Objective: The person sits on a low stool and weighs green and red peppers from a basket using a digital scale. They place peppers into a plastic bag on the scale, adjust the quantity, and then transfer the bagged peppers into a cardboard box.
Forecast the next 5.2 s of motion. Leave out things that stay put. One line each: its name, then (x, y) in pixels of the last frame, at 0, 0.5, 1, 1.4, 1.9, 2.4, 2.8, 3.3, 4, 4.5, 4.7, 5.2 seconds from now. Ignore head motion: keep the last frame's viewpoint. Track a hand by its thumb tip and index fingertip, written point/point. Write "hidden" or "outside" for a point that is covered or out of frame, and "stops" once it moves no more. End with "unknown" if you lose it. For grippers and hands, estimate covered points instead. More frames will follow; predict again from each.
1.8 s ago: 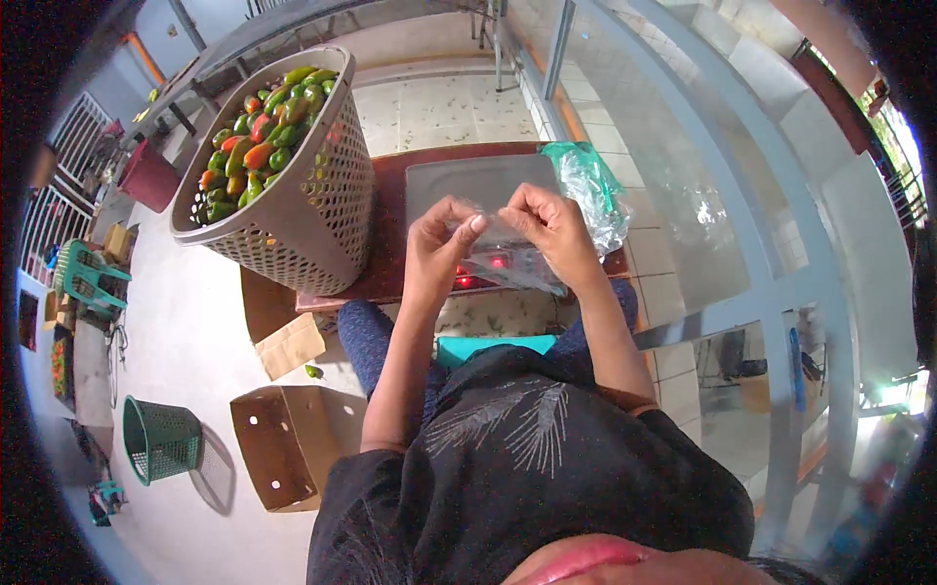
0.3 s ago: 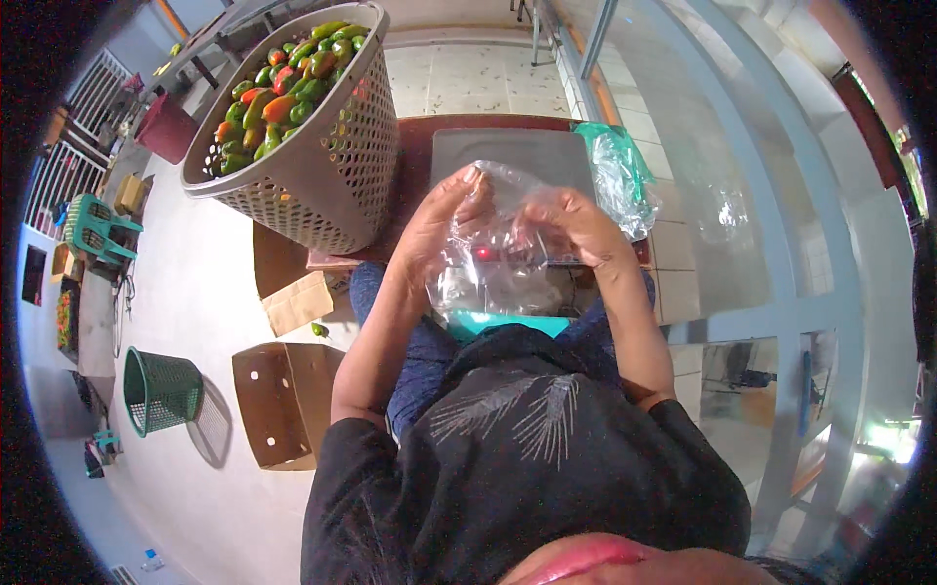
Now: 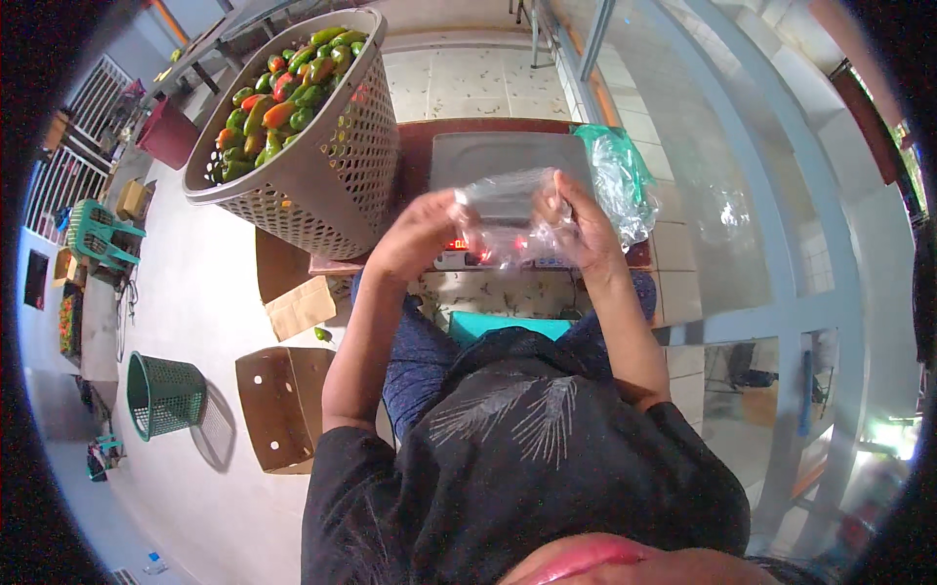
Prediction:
clear plastic bag: (512, 219) (493, 245) (603, 240) (623, 260) (624, 263) (624, 264) (625, 265) (625, 264) (599, 277) hidden hidden hidden
pair of green and orange peppers: hidden hidden hidden hidden (279, 126) (252, 103) (486, 112) (515, 151) (263, 93) (278, 91) stops
left hand: (462, 206)/(473, 220) (449, 248)/(458, 253) (272, 101)/(253, 93) (296, 110)/(277, 105) (290, 121)/(269, 108) (268, 110)/(252, 97) (497, 134)/(488, 91) (526, 167)/(518, 134) (285, 98)/(254, 73) (295, 87)/(280, 77) stops
right hand: (570, 186)/(554, 197) (561, 226)/(570, 263) (605, 252)/(609, 263) (619, 279)/(624, 285) (617, 280)/(623, 291) (619, 280)/(623, 285) (617, 280)/(622, 287) (616, 279)/(622, 288) (605, 277)/(605, 248) (571, 292)/(562, 252) stops

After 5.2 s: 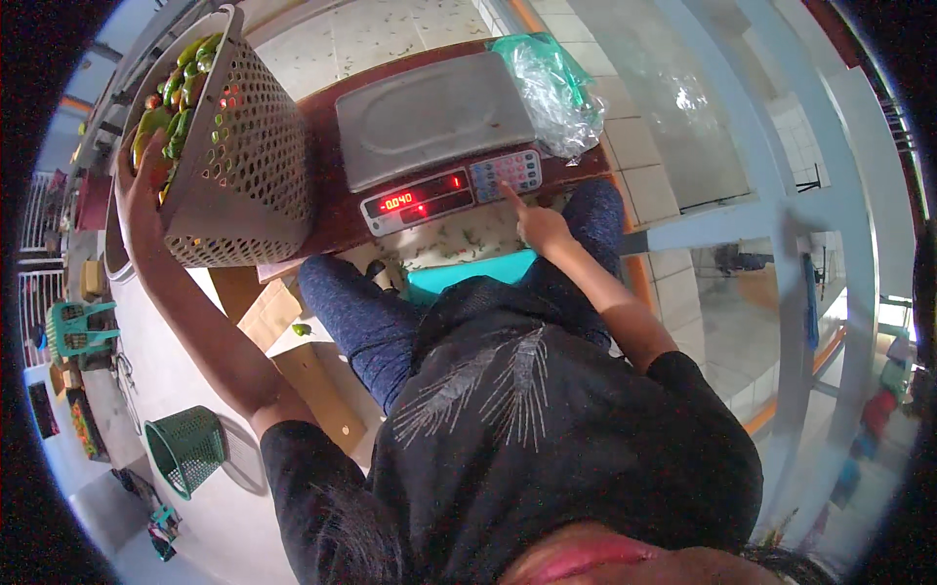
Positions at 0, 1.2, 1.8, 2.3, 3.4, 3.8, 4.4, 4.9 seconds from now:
pair of green and orange peppers: (148, 137) (148, 135) (144, 131) (435, 101) (414, 110) stops
red pepper with green end: hidden hidden hidden hidden hidden hidden (439, 56) (457, 91)
left hand: (156, 133)/(147, 127) (157, 133)/(146, 126) (149, 130)/(133, 122) (447, 117)/(432, 81) (185, 46)/(179, 36) (173, 102)/(170, 113) (446, 72)/(442, 55) (485, 91)/(473, 66)
right hand: (525, 222)/(508, 179) (530, 223)/(519, 179) (604, 206)/(604, 184) stops

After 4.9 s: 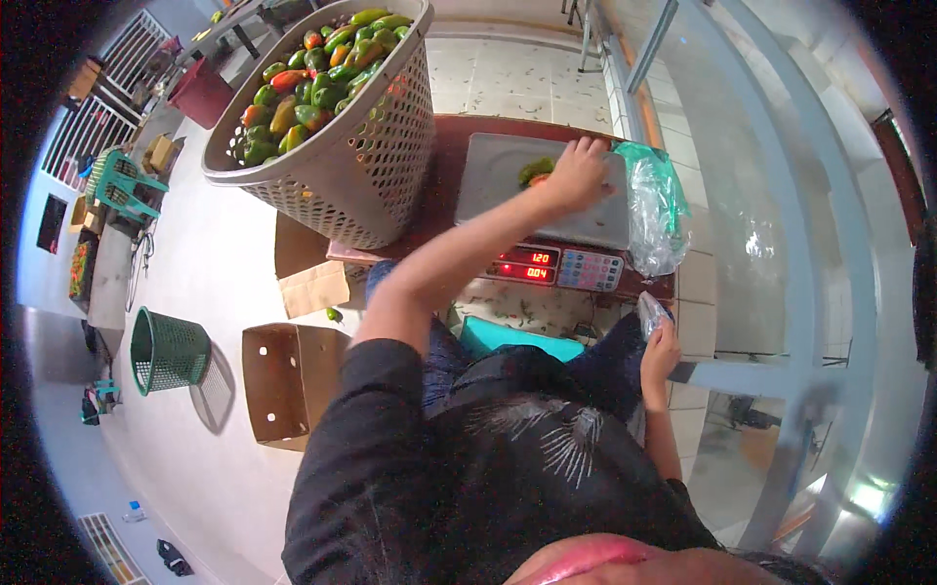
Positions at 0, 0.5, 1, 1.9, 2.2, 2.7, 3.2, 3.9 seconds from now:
clear plastic bag: (651, 314) (653, 315) (652, 320) (626, 324) (601, 328) (559, 317) (487, 361) (481, 366)
left hand: (608, 191)/(607, 164) (289, 109)/(298, 95) (382, 19)/(382, 11) (592, 169)/(593, 155) (386, 36)/(385, 20) (317, 105)/(326, 108) (324, 128)/(333, 132) (315, 79)/(304, 67)
right hand: (661, 327)/(663, 316) (660, 329)/(665, 317) (663, 334)/(666, 324) (643, 334)/(647, 320) (617, 334)/(621, 322) (574, 313)/(578, 297) (502, 370)/(501, 351) (501, 378)/(496, 360)

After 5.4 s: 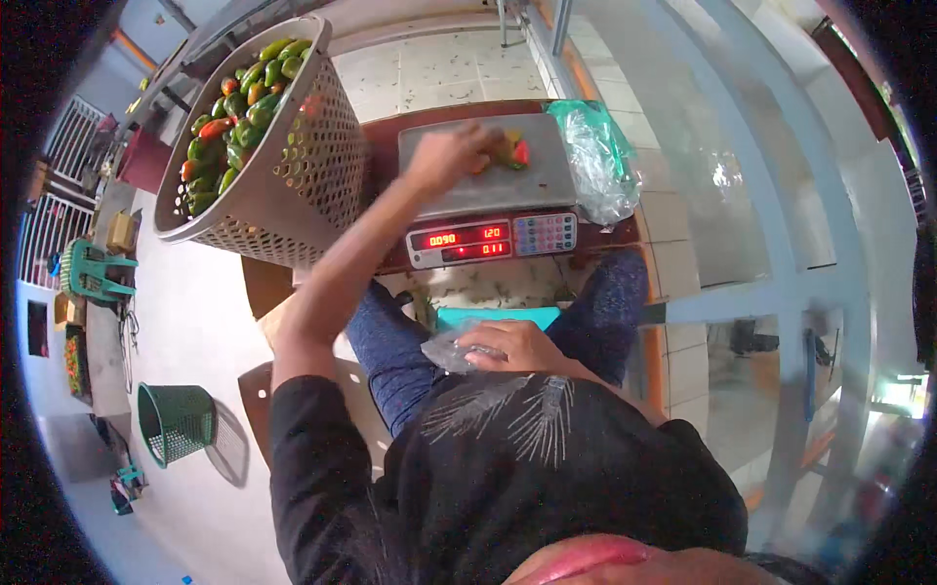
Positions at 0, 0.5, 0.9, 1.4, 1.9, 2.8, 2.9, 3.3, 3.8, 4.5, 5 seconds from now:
plump olive-green pepper: (495, 146) (498, 174) stops
small green pepper: hidden hidden hidden hidden hidden hidden hidden hidden hidden (362, 5) (479, 145)
left hand: (469, 148)/(479, 122) (489, 187)/(492, 160) (458, 176)/(454, 170) (467, 176)/(441, 157) (329, 147)/(336, 120) (260, 160)/(268, 162) (264, 159)/(271, 160) (258, 145)/(265, 122) (273, 74)/(269, 71) (355, 22)/(352, 3) (476, 153)/(475, 131)

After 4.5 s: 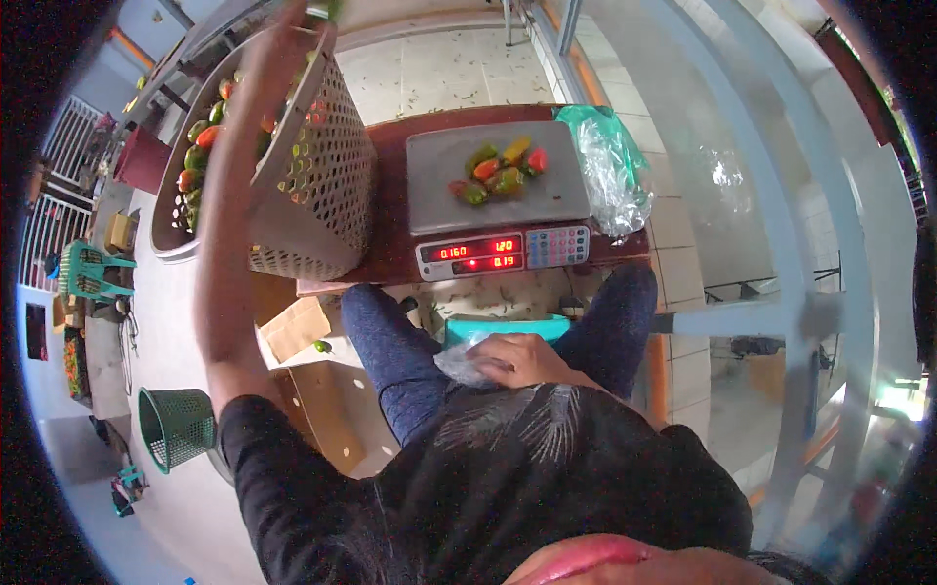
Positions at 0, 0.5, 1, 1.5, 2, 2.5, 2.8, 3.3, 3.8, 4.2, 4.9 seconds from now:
clear plastic bag: (467, 361) (469, 368) (462, 356) (445, 326) (570, 276) (557, 276) (549, 275) (547, 283) (542, 291) (543, 285) (507, 292)
plump olive-green pepper: (507, 181) (507, 181) (507, 181) (507, 181) (507, 181) (507, 181) (507, 181) (507, 181) (507, 181) (486, 182) hidden
small green pepper: (332, 9) (469, 154) (478, 164) (478, 164) (478, 164) (478, 164) (482, 155) (447, 133) (433, 170) hidden hidden
left hand: (325, 29)/(320, 8) (466, 161)/(463, 137) (452, 359)/(459, 339) (409, 307)/(420, 315) (457, 170)/(456, 159) (436, 136)/(430, 130) (487, 164)/(481, 147) (452, 135)/(446, 119) (448, 165)/(437, 158) (497, 194)/(492, 162) (222, 130)/(211, 135)
right hand: (480, 372)/(476, 358) (485, 379)/(478, 361) (485, 380)/(470, 369) (479, 361)/(472, 346) (582, 307)/(584, 299) (571, 306)/(572, 297) (563, 306)/(564, 297) (561, 314)/(561, 301) (558, 321)/(557, 310) (557, 319)/(557, 305) (529, 320)/(527, 311)

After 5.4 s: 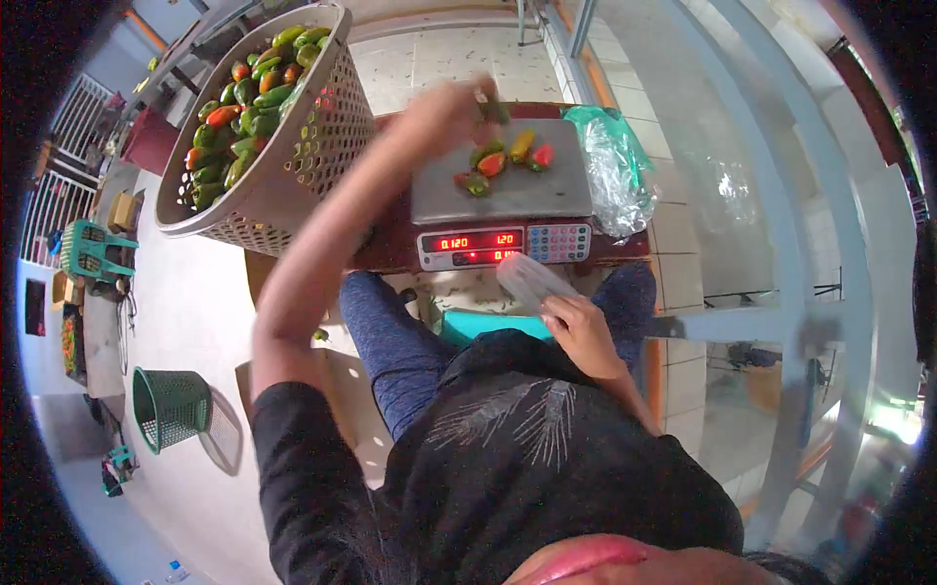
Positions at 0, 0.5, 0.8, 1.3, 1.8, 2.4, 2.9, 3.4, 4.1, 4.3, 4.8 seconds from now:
clear plastic bag: (533, 285) (560, 283) (584, 271) (570, 274) (552, 288) (526, 308) (519, 312) (519, 315) (512, 321) (514, 317) (502, 313)
red and green pepper: (480, 99) (510, 183) stops
slim green pepper: (495, 113) (448, 155) (428, 174) (484, 142) (493, 119) (493, 119) hidden hidden hidden hidden hidden
left hand: (489, 134)/(482, 104) (517, 154)/(506, 142) (432, 157)/(435, 151) (504, 151)/(500, 117) (481, 178)/(478, 162) (431, 197)/(433, 187) (429, 199)/(433, 190) (236, 156)/(240, 145) (259, 161)/(270, 148) (241, 173)/(243, 166) (287, 113)/(296, 99)
right hand: (547, 317)/(547, 308) (571, 317)/(572, 303) (592, 313)/(587, 298) (581, 315)/(573, 302) (567, 332)/(558, 314) (551, 348)/(532, 330) (544, 350)/(526, 335) (543, 353)/(527, 338) (538, 358)/(519, 341) (539, 356)/(521, 340) (529, 351)/(518, 336)

